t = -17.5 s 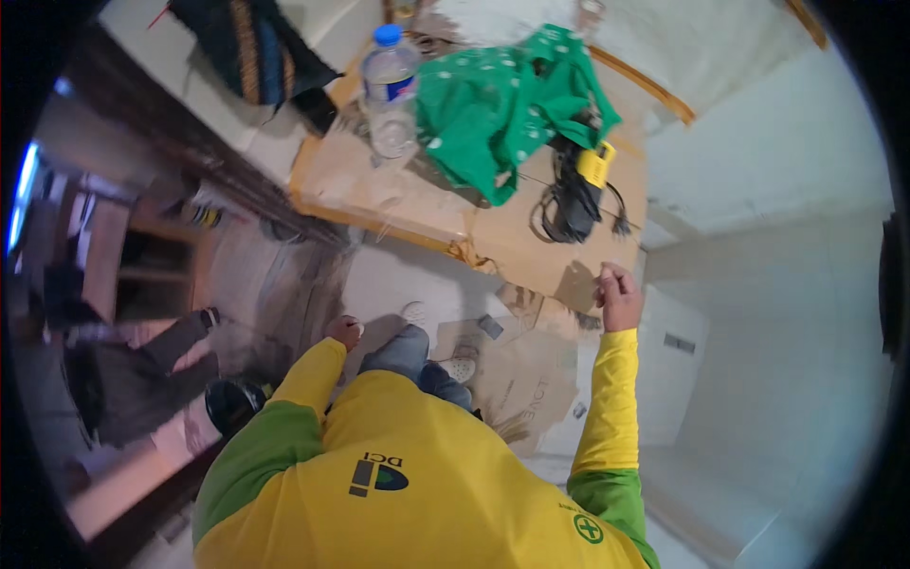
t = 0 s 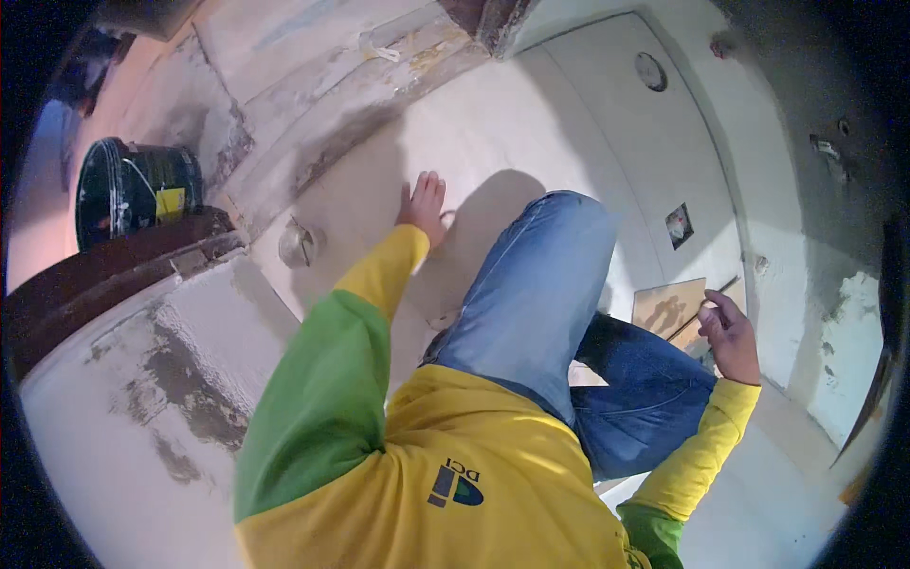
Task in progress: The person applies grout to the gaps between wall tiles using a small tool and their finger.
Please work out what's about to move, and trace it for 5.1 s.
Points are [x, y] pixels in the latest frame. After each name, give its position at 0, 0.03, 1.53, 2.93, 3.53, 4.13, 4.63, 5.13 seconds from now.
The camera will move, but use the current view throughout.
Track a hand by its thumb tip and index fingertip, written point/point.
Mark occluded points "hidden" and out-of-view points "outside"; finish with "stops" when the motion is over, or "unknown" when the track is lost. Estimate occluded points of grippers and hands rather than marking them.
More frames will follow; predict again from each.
left hand: [442, 211]/[439, 172] [448, 209]/[444, 170] [379, 197]/[379, 165] [389, 221]/[376, 174] [405, 222]/[387, 181] [344, 217]/[318, 224] [314, 251]/[283, 237] [333, 250]/[310, 223]
right hand: [707, 307]/[710, 290] [704, 311]/[708, 295] [713, 309]/[714, 295] [704, 273]/[704, 258] [702, 266]/[704, 251] [710, 280]/[714, 262] [730, 287]/[730, 270] [746, 310]/[739, 303]

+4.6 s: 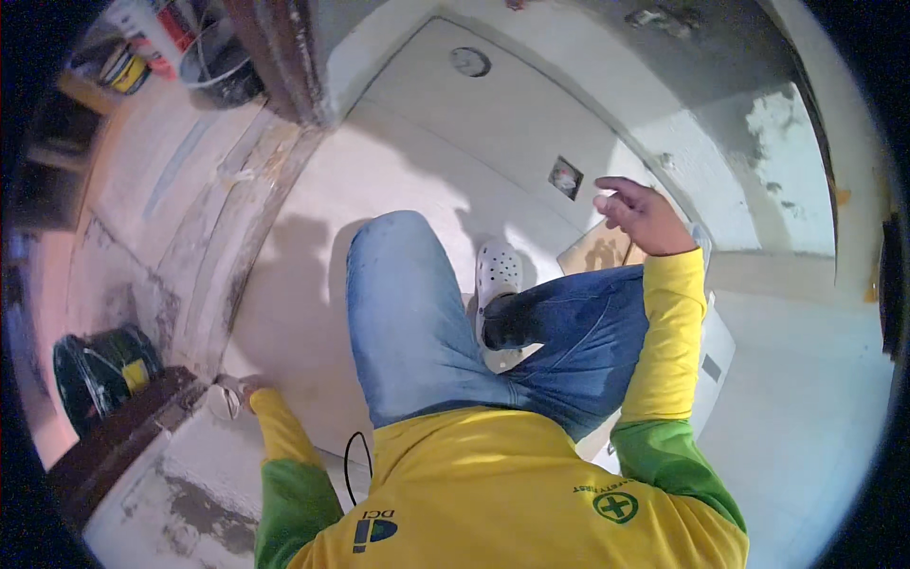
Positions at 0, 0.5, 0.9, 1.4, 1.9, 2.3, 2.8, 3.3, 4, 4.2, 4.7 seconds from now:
small round plastic grout cup: [225, 400] [225, 400] [225, 400] [225, 400] [225, 400] [225, 400] [225, 400] [223, 410] [326, 164] [431, 161] [477, 181]
left hand: [270, 370]/[241, 371] [285, 362]/[256, 349] [289, 377]/[276, 357] [285, 371]/[278, 359] [292, 361]/[270, 341] [294, 363]/[275, 344] [245, 389]/[247, 396] [240, 381]/[234, 393] [338, 188]/[277, 162] [445, 188]/[408, 134] [484, 201]/[456, 161]
right hand: [601, 199]/[599, 184] [639, 207]/[631, 205] [639, 208]/[633, 208] [632, 203]/[621, 198] [633, 205]/[630, 205] [627, 195]/[633, 197] [592, 161]/[592, 167] [595, 155]/[596, 156] [514, 173]/[513, 167] [485, 225]/[483, 210] [570, 224]/[571, 219]

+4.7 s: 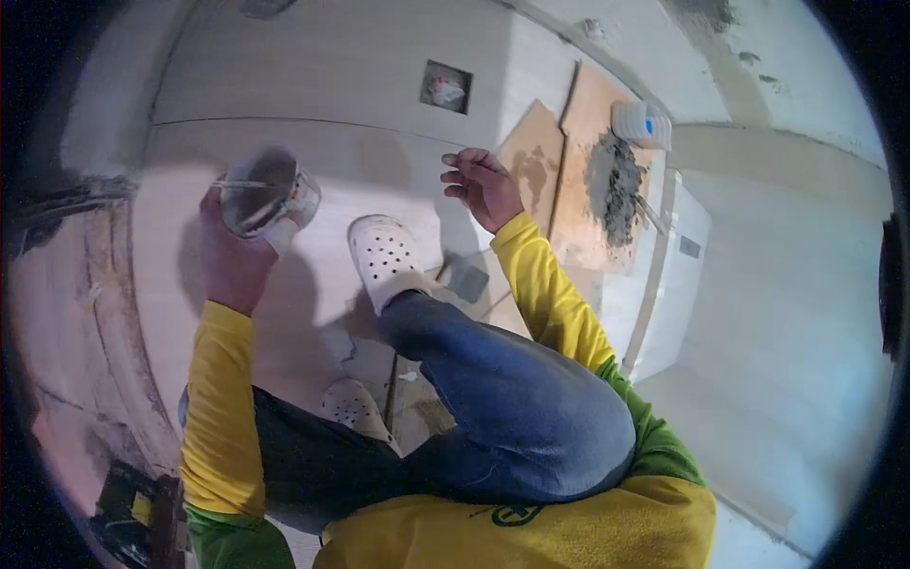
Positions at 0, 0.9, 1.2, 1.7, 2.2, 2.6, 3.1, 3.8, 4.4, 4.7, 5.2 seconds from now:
small round plastic grout cup: [267, 195] [332, 115] [298, 119] [288, 128] [275, 167] [312, 214] [343, 250] [341, 219] [347, 224] stops
square ribbed plastic container with blue label: [641, 125] [641, 125] [630, 120] [627, 113] [593, 177] [586, 196] stops
thin white mixing stick: [245, 184] [245, 184] [245, 184] [245, 184] [245, 184] [245, 184] [245, 184] [373, 209] [353, 218] [350, 227] [363, 198]
left hand: [294, 213]/[241, 169] [324, 127]/[308, 118] [295, 133]/[280, 124] [288, 145]/[257, 123] [297, 184]/[262, 153] [332, 243]/[277, 186] [344, 265]/[318, 212] [342, 237]/[325, 189] [352, 246]/[331, 190] [355, 245]/[332, 188] [352, 248]/[319, 181]
right hand: [465, 161]/[463, 153] [617, 139]/[621, 139] [630, 121]/[635, 125] [622, 128]/[630, 131] [593, 212]/[603, 210] [604, 213]/[611, 197] [394, 282]/[383, 260] [388, 209]/[391, 203] [368, 222]/[368, 217] [362, 218]/[360, 215] [384, 192]/[388, 190]

